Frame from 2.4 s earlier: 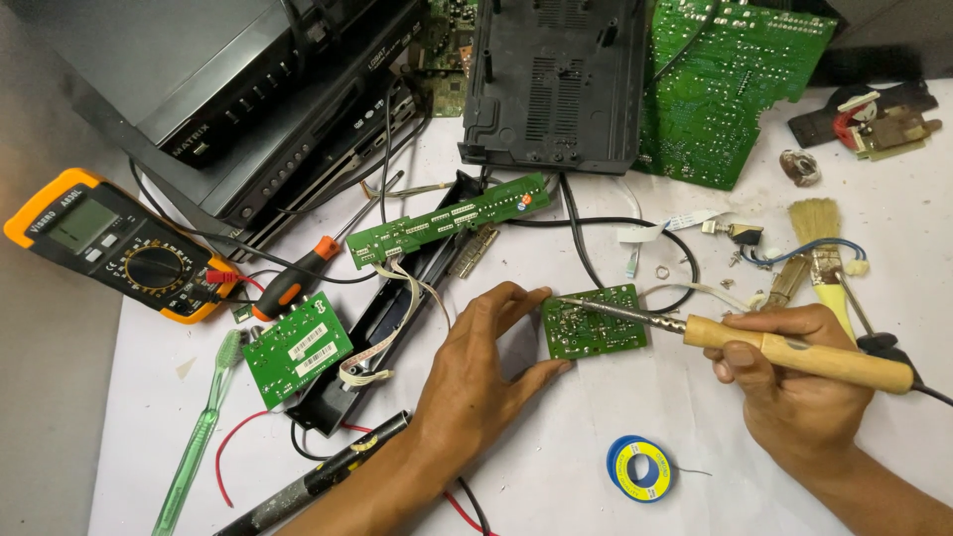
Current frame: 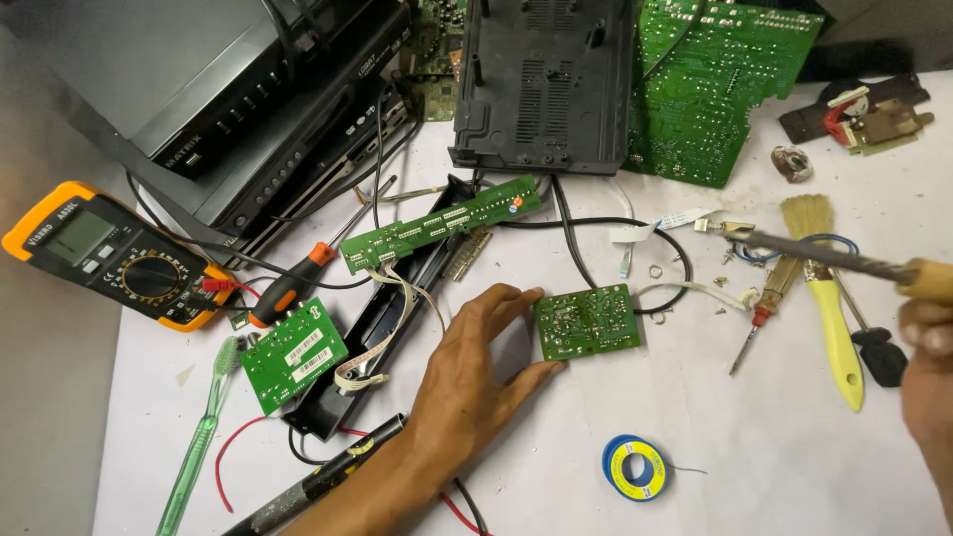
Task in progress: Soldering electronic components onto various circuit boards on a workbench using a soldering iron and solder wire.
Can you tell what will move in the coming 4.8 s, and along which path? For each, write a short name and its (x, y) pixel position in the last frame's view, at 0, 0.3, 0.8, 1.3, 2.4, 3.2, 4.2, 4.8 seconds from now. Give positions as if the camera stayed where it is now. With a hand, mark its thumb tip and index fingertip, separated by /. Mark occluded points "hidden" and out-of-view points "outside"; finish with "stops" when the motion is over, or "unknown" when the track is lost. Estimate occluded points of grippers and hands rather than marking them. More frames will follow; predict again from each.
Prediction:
wooden-handled soldering iron: (926, 280) (812, 323) (815, 342) (795, 345) (795, 342) (780, 345) stops
left hand: (562, 369)/(517, 297) (562, 369)/(517, 297) (557, 362)/(515, 292) (552, 355)/(512, 292) stops
right hand: (920, 328)/(927, 299) (855, 317)/(843, 313) (860, 329)/(852, 331) (829, 333)/(834, 338) (828, 329)/(836, 334) (807, 338)/(814, 335) stops

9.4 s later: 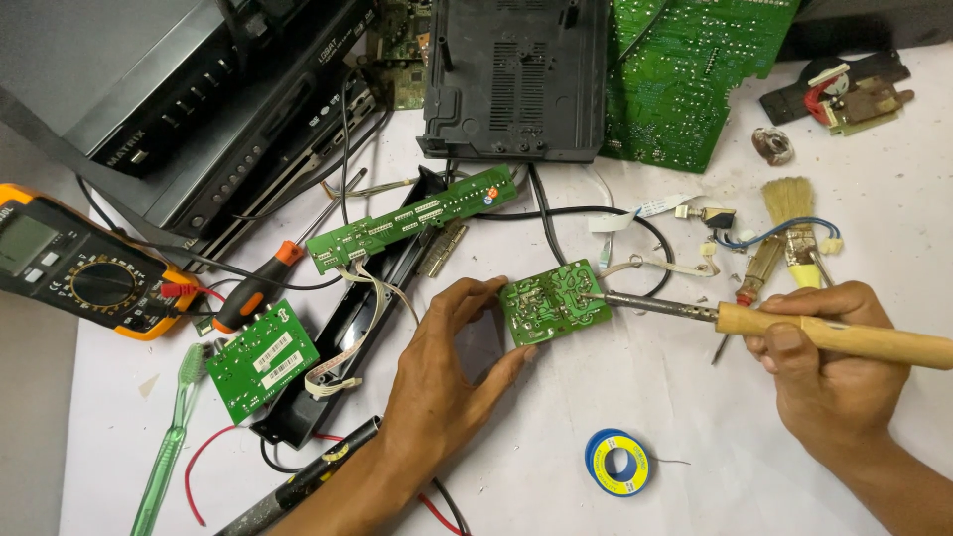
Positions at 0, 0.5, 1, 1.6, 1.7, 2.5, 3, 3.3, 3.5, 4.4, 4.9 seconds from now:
wooden-handled soldering iron: (752, 323) (753, 324) (772, 327) (805, 317) (807, 317) (783, 321) (753, 377) (744, 381) (758, 350) (806, 316) (764, 330)
blue and yellow solder wire spool: (618, 462) (618, 462) (618, 462) (626, 465) (620, 453) (512, 330) (597, 440) (599, 445) (601, 460) (500, 345) (503, 355)
left hand: (529, 354)/(485, 287) (531, 354)/(485, 286) (523, 349)/(488, 281) (651, 470)/(659, 439) (646, 470)/(646, 437) (527, 343)/(520, 301) (623, 452)/(621, 410) (627, 458)/(626, 419) (617, 477)/(634, 444) (505, 366)/(520, 322) (505, 378)/(522, 331)
right hand: (781, 323)/(786, 311) (782, 321)/(787, 315) (805, 322)/(809, 322) (853, 311)/(842, 311) (854, 309)/(840, 310) (834, 363)/(811, 308) (679, 440)/(743, 423) (672, 449)/(727, 424) (682, 420)/(741, 397) (895, 330)/(857, 307) (820, 331)/(801, 322)

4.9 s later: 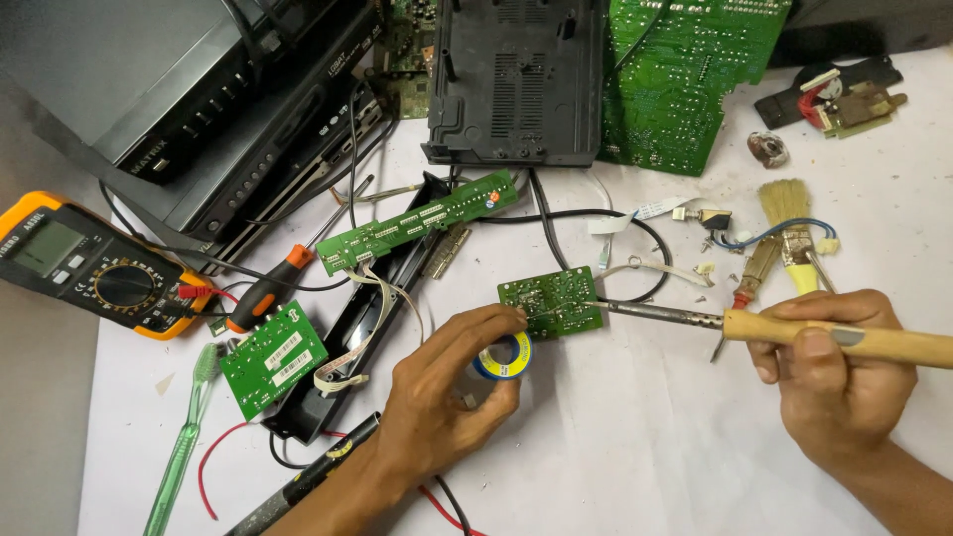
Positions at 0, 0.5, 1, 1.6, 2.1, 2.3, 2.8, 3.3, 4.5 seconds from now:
right hand: (813, 327)/(797, 320) (793, 327)/(781, 318) (792, 326)/(780, 319) (793, 326)/(781, 319) (795, 325)/(781, 317) (792, 325)/(781, 317) (795, 320)/(779, 317) (800, 321)/(783, 314) (807, 310)/(793, 307)

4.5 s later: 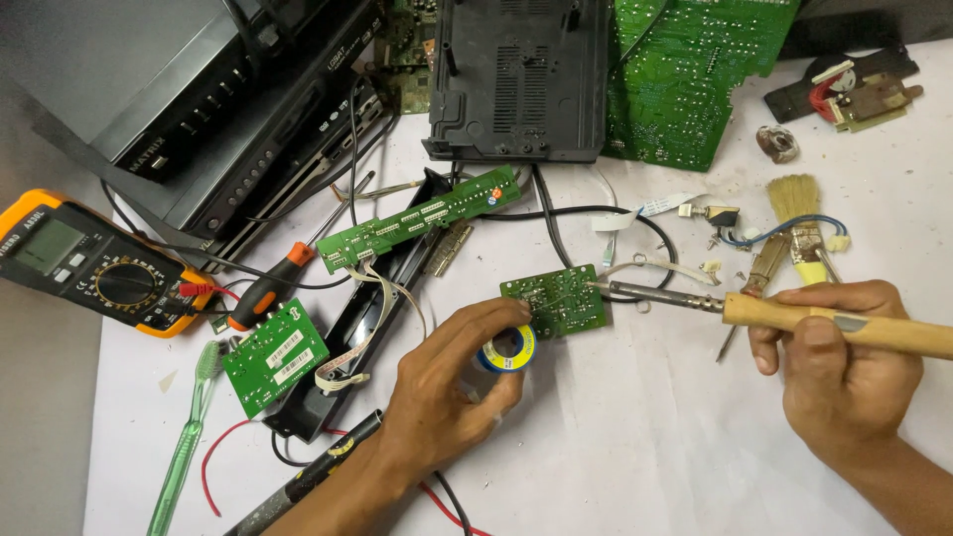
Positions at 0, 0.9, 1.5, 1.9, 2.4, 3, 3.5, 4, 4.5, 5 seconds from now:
wooden-handled soldering iron: (759, 313) (756, 320) (815, 276) (812, 278) (766, 315) (771, 320) (805, 257) (778, 297) (760, 305) (765, 300)
left hand: (507, 367)/(525, 321) (515, 366)/(529, 325) (500, 360)/(517, 318) (497, 353)/(507, 309) (511, 363)/(528, 319) (527, 357)/(545, 315) (512, 354)/(526, 310) (514, 356)/(527, 309) (525, 350)/(535, 304) (524, 350)/(538, 306)
right hand: (816, 309)/(801, 305) (818, 317)/(793, 309) (884, 267)/(848, 271) (878, 267)/(843, 271) (814, 315)/(797, 306) (822, 322)/(799, 312) (860, 253)/(837, 250) (827, 289)/(826, 288) (799, 297)/(795, 300) (806, 286)/(787, 294)

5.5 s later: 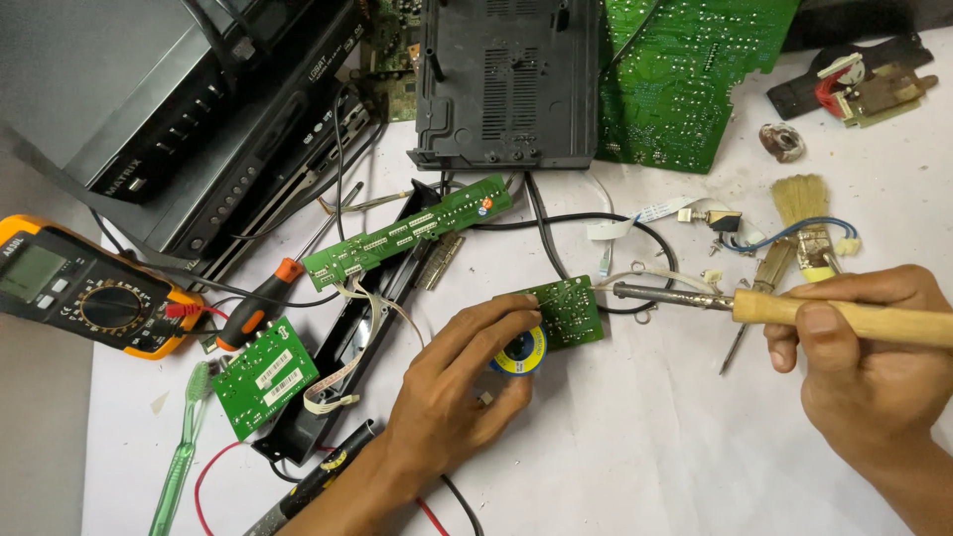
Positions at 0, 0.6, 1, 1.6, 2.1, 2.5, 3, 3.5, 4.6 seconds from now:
wooden-handled soldering iron: (768, 310) (756, 313) (756, 314) (754, 318) (751, 320) (750, 322) (751, 322) (752, 323) (764, 322)
right hand: (810, 295)/(779, 309) (802, 305)/(809, 302) (799, 308)/(803, 302) (794, 314)/(800, 305) (791, 313)/(785, 309) (788, 318)/(791, 309) (790, 316)/(792, 311) (791, 318)/(788, 313) (804, 321)/(791, 317)

